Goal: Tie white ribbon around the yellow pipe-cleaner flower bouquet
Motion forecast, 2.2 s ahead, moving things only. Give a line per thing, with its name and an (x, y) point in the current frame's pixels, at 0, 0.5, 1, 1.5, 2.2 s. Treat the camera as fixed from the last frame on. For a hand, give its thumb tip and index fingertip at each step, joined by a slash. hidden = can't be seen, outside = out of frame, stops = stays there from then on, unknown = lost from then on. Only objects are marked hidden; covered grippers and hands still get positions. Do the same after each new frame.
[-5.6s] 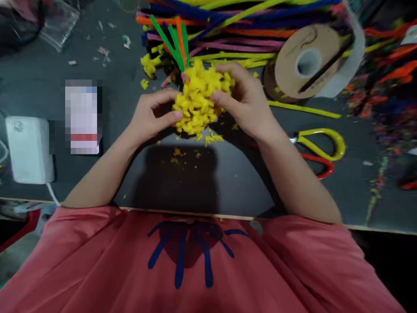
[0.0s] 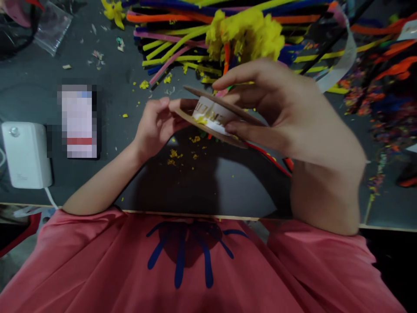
cardboard ribbon spool: (215, 116) (206, 122) (274, 122) (288, 97) (266, 109)
white ribbon piece with gold lettering: hidden hidden (183, 99) (196, 108) (214, 106)
left hand: (171, 93)/(200, 109) (187, 104)/(181, 114) (153, 90)/(155, 93) (150, 120)/(148, 128) (204, 103)/(201, 103)
right hand: (227, 132)/(214, 93) (219, 133)/(201, 104) (290, 135)/(274, 95) (294, 112)/(286, 111) (293, 157)/(297, 130)

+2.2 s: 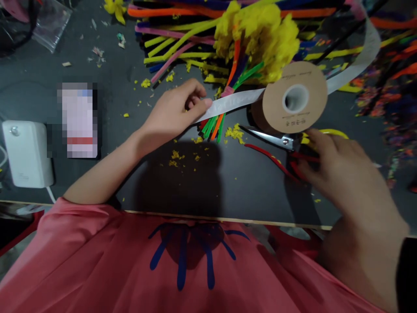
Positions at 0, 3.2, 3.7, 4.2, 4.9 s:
red and yellow scissors: (291, 144) hidden (248, 173) (285, 164) (313, 133)
white ribbon piece with gold lettering: (218, 106) (188, 144) (189, 147) (181, 126) (176, 101)
left hand: (208, 103)/(205, 103) (209, 133)/(214, 143) (211, 138)/(216, 152) (193, 112)/(205, 114) (167, 83)/(172, 112)

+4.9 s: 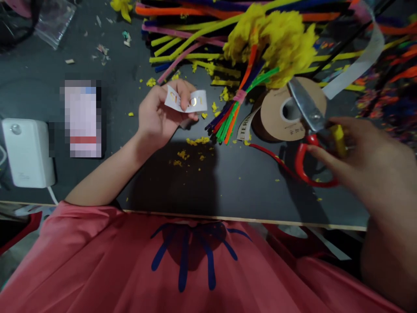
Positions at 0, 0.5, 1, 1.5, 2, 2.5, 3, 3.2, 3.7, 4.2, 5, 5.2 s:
yellow pipe-cleaner flower bouquet: (264, 57) (264, 57) (223, 66) (224, 69) (224, 69) (224, 69) (224, 69) (224, 70) (222, 70) (219, 71) stops
red and yellow scissors: (317, 134) (318, 116) stops
white ribbon piece with gold lettering: (186, 101) (190, 105) (180, 115) (203, 132) (260, 91) (227, 116) (229, 108) (228, 105) (224, 106) (223, 107) stops
left hand: (177, 82)/(180, 111) (197, 104)/(187, 87) (175, 95)/(161, 113) (211, 123)/(207, 108) (212, 131)/(211, 111) (208, 120)/(198, 128) (212, 114)/(202, 125) (212, 107)/(202, 121) (213, 112)/(205, 117) (214, 112)/(205, 122) (216, 109)/(202, 124) (216, 107)/(204, 115)
right hand: (311, 151)/(324, 122) (241, 121)/(240, 101) (202, 120)/(203, 108) (209, 123)/(210, 136) (281, 76)/(285, 96) (255, 98)/(232, 106) (224, 108)/(233, 115) (223, 101)/(231, 111) (216, 103)/(231, 113) (218, 102)/(231, 116) (216, 103)/(221, 111) (218, 102)/(222, 112)

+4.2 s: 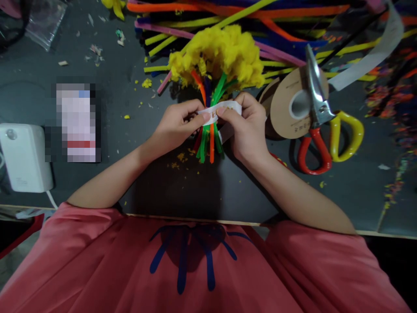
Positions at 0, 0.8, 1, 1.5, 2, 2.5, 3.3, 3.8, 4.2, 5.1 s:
yellow pipe-cleaner flower bouquet: (215, 71) (214, 72) (214, 69) (215, 72) (215, 68) (215, 68) (208, 68) (214, 59) (220, 56) (208, 69)
left hand: (212, 113)/(203, 124) (214, 111)/(200, 126) (214, 109)/(202, 117) (206, 113)/(204, 116) (210, 109)/(200, 108) (207, 111)/(199, 113) (212, 127)/(197, 128) (213, 119)/(211, 121) (216, 120)/(210, 121) (216, 118)/(202, 121)
right hand: (216, 104)/(230, 117) (213, 105)/(220, 113) (215, 104)/(221, 113) (213, 105)/(219, 114) (218, 106)/(220, 114) (213, 106)/(217, 112) (205, 110)/(215, 119) (211, 101)/(222, 116) (211, 105)/(224, 110) (204, 107)/(217, 116)

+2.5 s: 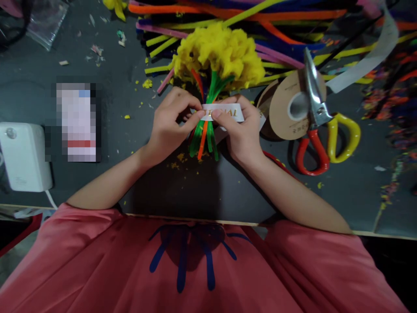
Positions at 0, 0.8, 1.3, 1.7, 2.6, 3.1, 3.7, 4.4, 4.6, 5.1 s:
yellow pipe-cleaner flower bouquet: (215, 70) (209, 70) (214, 61) (220, 58) (209, 71) (206, 71) (205, 66) (199, 65) (194, 66) (200, 66)
white ribbon piece with gold lettering: (223, 112) (224, 117) (223, 110) (226, 110) (222, 115) (217, 115) (213, 115) (212, 112) stops
long yellow pipe cleaner: hidden hidden hidden hidden hidden hidden (259, 69) (266, 40) (139, 7) (171, 8)
left hand: (207, 111)/(199, 114) (212, 127)/(197, 128) (213, 120)/(211, 122) (216, 121)/(210, 122) (216, 119)/(202, 121) (208, 121)/(206, 119) (208, 121)/(202, 123) (211, 117)/(196, 120) (206, 120)/(194, 125) (204, 117)/(201, 106)
right hand: (213, 107)/(217, 113) (205, 111)/(215, 120) (212, 102)/(222, 117) (211, 106)/(224, 111) (205, 108)/(217, 117) (207, 109)/(214, 116) (210, 107)/(214, 114) (208, 111)/(215, 114) (204, 113)/(213, 116) (207, 106)/(209, 123)

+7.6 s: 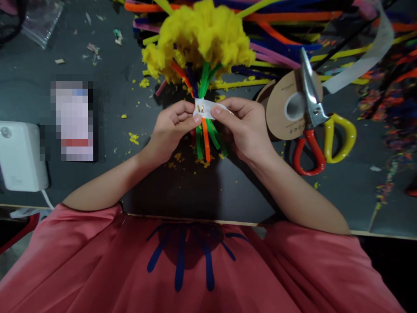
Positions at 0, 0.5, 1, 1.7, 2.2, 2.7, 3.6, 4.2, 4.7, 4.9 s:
yellow pipe-cleaner flower bouquet: (199, 61) (215, 65) (218, 57) (202, 65) (206, 65) (194, 68) (195, 75) (193, 77) (197, 65) (195, 61)
white ribbon piece with gold lettering: (207, 109) (209, 114) (211, 112) (200, 118) (202, 121) (202, 121) (200, 124) (197, 126) (200, 121) (199, 119)
left hand: (204, 115)/(199, 116) (209, 122)/(206, 124) (204, 115)/(198, 114) (200, 106)/(199, 110) (202, 109)/(203, 115) (199, 105)/(199, 107) (200, 107)/(200, 108) (198, 107)/(203, 114) (198, 105)/(194, 111) (196, 105)/(197, 109)
right hand: (210, 105)/(210, 115) (205, 113)/(201, 113) (206, 109)/(207, 112) (197, 118)/(197, 120) (198, 122)/(200, 129) (201, 120)/(196, 126) (197, 124)/(201, 129) (198, 130)/(201, 137) (196, 122)/(196, 125) (199, 122)/(194, 122)

